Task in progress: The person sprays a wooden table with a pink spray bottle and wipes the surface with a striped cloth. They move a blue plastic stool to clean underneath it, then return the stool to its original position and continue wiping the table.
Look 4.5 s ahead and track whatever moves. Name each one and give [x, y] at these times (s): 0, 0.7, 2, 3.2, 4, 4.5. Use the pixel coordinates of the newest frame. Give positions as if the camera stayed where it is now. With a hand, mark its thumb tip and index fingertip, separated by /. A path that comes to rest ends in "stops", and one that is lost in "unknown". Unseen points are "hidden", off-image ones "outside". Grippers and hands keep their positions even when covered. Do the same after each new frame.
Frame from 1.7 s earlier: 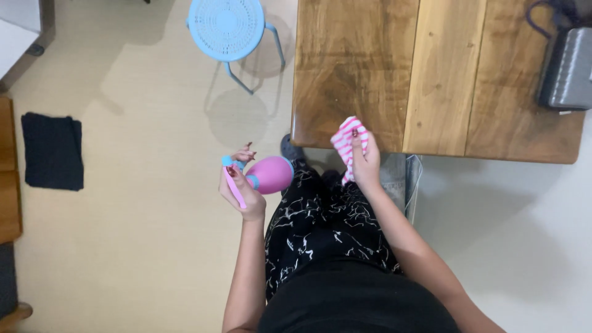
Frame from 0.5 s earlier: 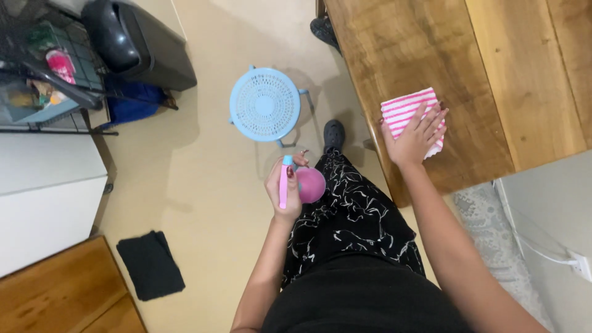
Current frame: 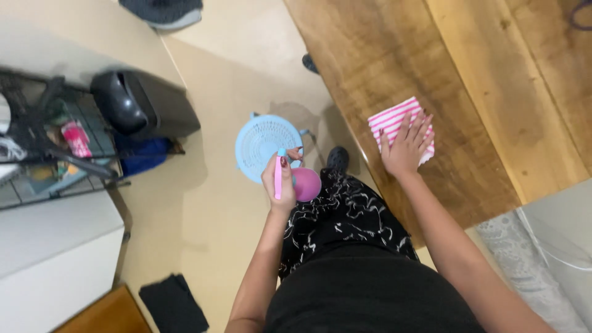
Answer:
pink spray bottle: [300, 183] [319, 73] outside outside outside outside
pink and white striped cloth: [401, 130] [388, 102] [384, 75] [381, 77] [410, 92] [388, 52]
left hand: [285, 160]/[297, 157] [350, 36]/[347, 48] outside outside outside outside
right hand: [383, 133]/[413, 112] [370, 103]/[397, 84] [374, 64]/[402, 62] [376, 63]/[402, 67] [406, 81]/[431, 80] [375, 47]/[397, 32]

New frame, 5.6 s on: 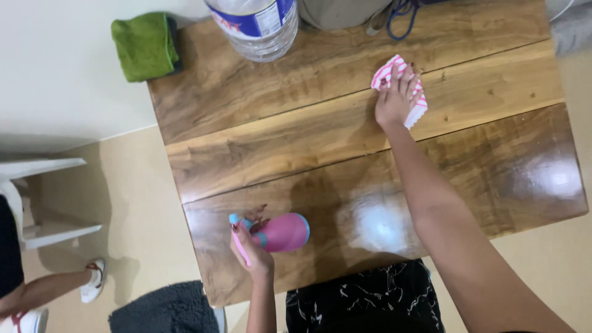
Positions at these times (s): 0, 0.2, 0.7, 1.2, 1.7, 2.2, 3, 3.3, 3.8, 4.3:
pink spray bottle: [276, 233] [271, 231] [263, 228] [255, 245] [265, 257] [266, 270] [283, 297] [283, 313] outside outside
pink and white striped cloth: [400, 89] [355, 80] [275, 91] [197, 121] [285, 146] [243, 160] [339, 199] [308, 224] [342, 211] [380, 216]
left hand: [236, 229]/[252, 217] [227, 225]/[247, 217] [221, 236]/[231, 226] [212, 256]/[230, 247] [223, 261]/[248, 250] [234, 271]/[252, 262] [251, 293]/[269, 280] [256, 293]/[270, 284] [233, 305]/[253, 308] [280, 296]/[296, 303]
right hand: [384, 86]/[396, 63] [340, 81]/[348, 59] [265, 106]/[245, 88] [190, 135]/[176, 113] [280, 153]/[265, 136] [236, 175]/[219, 155] [329, 213]/[323, 188] [305, 243]/[288, 231] [333, 226]/[320, 207] [372, 230]/[360, 211]

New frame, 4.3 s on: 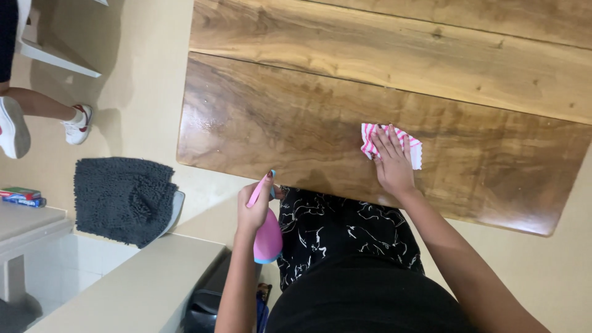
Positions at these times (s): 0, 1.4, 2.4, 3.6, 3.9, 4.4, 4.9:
pink spray bottle: [266, 229] [262, 233] [275, 220] [283, 209] [284, 209] [266, 230] [257, 236]
pink and white striped cloth: [390, 145] [316, 93] [424, 120] [371, 167] [377, 185] [378, 118] [244, 161]
left hand: [268, 176]/[279, 191] [235, 193]/[254, 197] [244, 190]/[263, 190] [259, 172]/[276, 175] [260, 172]/[277, 175] [223, 203]/[245, 199] [207, 223]/[234, 211]
right hand: [375, 157]/[372, 133] [306, 105]/[295, 94] [402, 125]/[412, 101] [352, 179]/[354, 152] [359, 201]/[356, 178] [358, 133]/[362, 107] [242, 184]/[222, 170]

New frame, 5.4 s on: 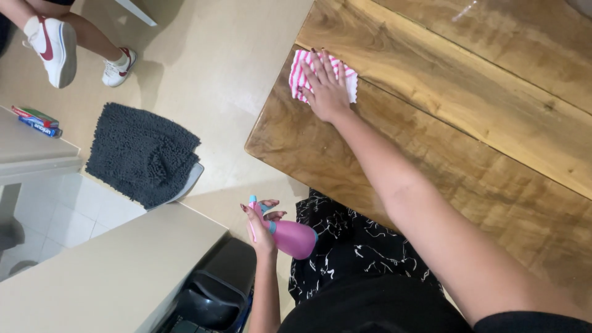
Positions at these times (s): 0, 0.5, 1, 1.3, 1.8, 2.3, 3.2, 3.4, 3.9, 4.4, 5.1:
pink spray bottle: [287, 236] [286, 231] [333, 226] [368, 241] [428, 280] [450, 292] [515, 268] [543, 280] [559, 282] [557, 241] [557, 241]
pink and white striped cloth: [322, 78] [281, 153] [460, 233] [558, 277] [513, 265] outside outside outside [588, 303] outside [519, 321]
left hand: [243, 209]/[269, 205] [243, 202]/[269, 200] [317, 192]/[337, 193] [366, 211]/[379, 210] [442, 267]/[446, 259] [468, 294]/[471, 277] [576, 266]/[567, 254] outside outside outside/[573, 272] [410, 332]/[389, 325]
right hand: [303, 90]/[303, 59] [273, 175]/[256, 155] [431, 240]/[437, 216] [528, 269]/[553, 253] [485, 272]/[492, 250] [576, 294]/outside [590, 259]/outside outside [563, 302]/[581, 280] [576, 322]/[569, 302] [514, 314]/[504, 307]

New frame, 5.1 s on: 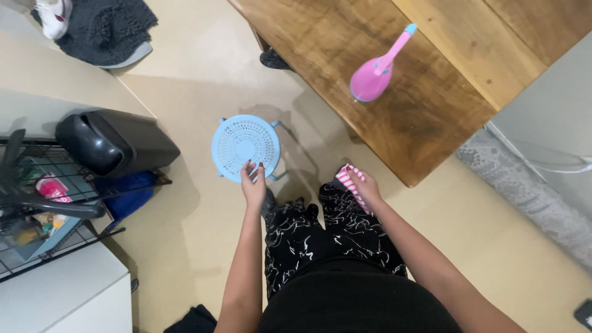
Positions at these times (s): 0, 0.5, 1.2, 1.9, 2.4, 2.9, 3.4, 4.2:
pink spray bottle: [375, 76] [375, 76] [375, 76] [375, 76] [375, 76] [375, 76] [389, 75] [273, 164]
pink and white striped cloth: [353, 185] [307, 182] [289, 152] [293, 152] [311, 141] [314, 175] [334, 213] [322, 191]
blue plastic stool: [245, 149] [245, 149] [245, 149] [268, 134] [288, 116] [309, 105] stops
left hand: [261, 166]/[248, 161] [222, 156]/[219, 151] [225, 147]/[220, 146] [238, 136]/[240, 135] [258, 116]/[260, 112] [314, 81]/[309, 59] [414, 54]/[411, 49] [283, 119]/[284, 136]
right hand: [349, 172]/[347, 175] [299, 176]/[303, 172] [291, 140]/[291, 141] [295, 146]/[296, 142] [314, 136]/[318, 130] [326, 172]/[320, 170] [346, 209]/[344, 216] [331, 185]/[326, 183]

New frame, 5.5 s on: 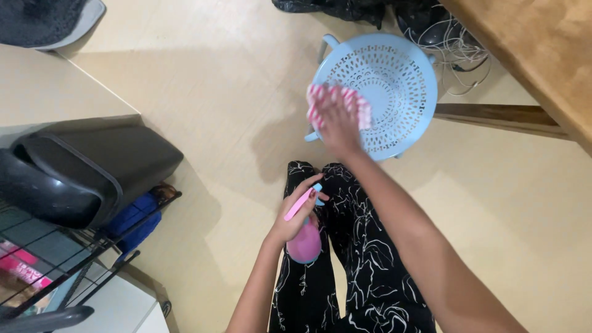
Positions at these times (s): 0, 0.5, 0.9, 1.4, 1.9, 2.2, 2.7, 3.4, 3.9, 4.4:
pink spray bottle: [303, 234] [300, 235] [304, 235] [312, 232] [304, 226] [301, 227] [317, 228] [318, 235] [274, 175] [287, 159]
pink and white striped cloth: [338, 107] [411, 92] [332, 131] [389, 133] [397, 97] [344, 86] [397, 201] [416, 239] [393, 194] [379, 159]
blue plastic stool: [374, 97] [374, 97] [374, 97] [374, 97] [374, 97] [374, 97] [374, 97] [374, 97] [374, 97] [347, 125]
left hand: [315, 193]/[320, 175] [305, 193]/[313, 174] [301, 194]/[316, 185] [313, 189]/[330, 188] [312, 186]/[324, 194] [319, 190]/[326, 199] [315, 200]/[330, 195] [286, 205]/[311, 195] [276, 130]/[279, 125] [306, 114]/[307, 113]
right hand: [320, 119]/[317, 93] [384, 103]/[394, 73] [321, 150]/[310, 125] [414, 119]/[424, 102] [365, 106]/[388, 81] [320, 107]/[323, 79] [394, 211]/[391, 194] [440, 229]/[426, 219] [412, 167]/[403, 173] [393, 140]/[393, 138]

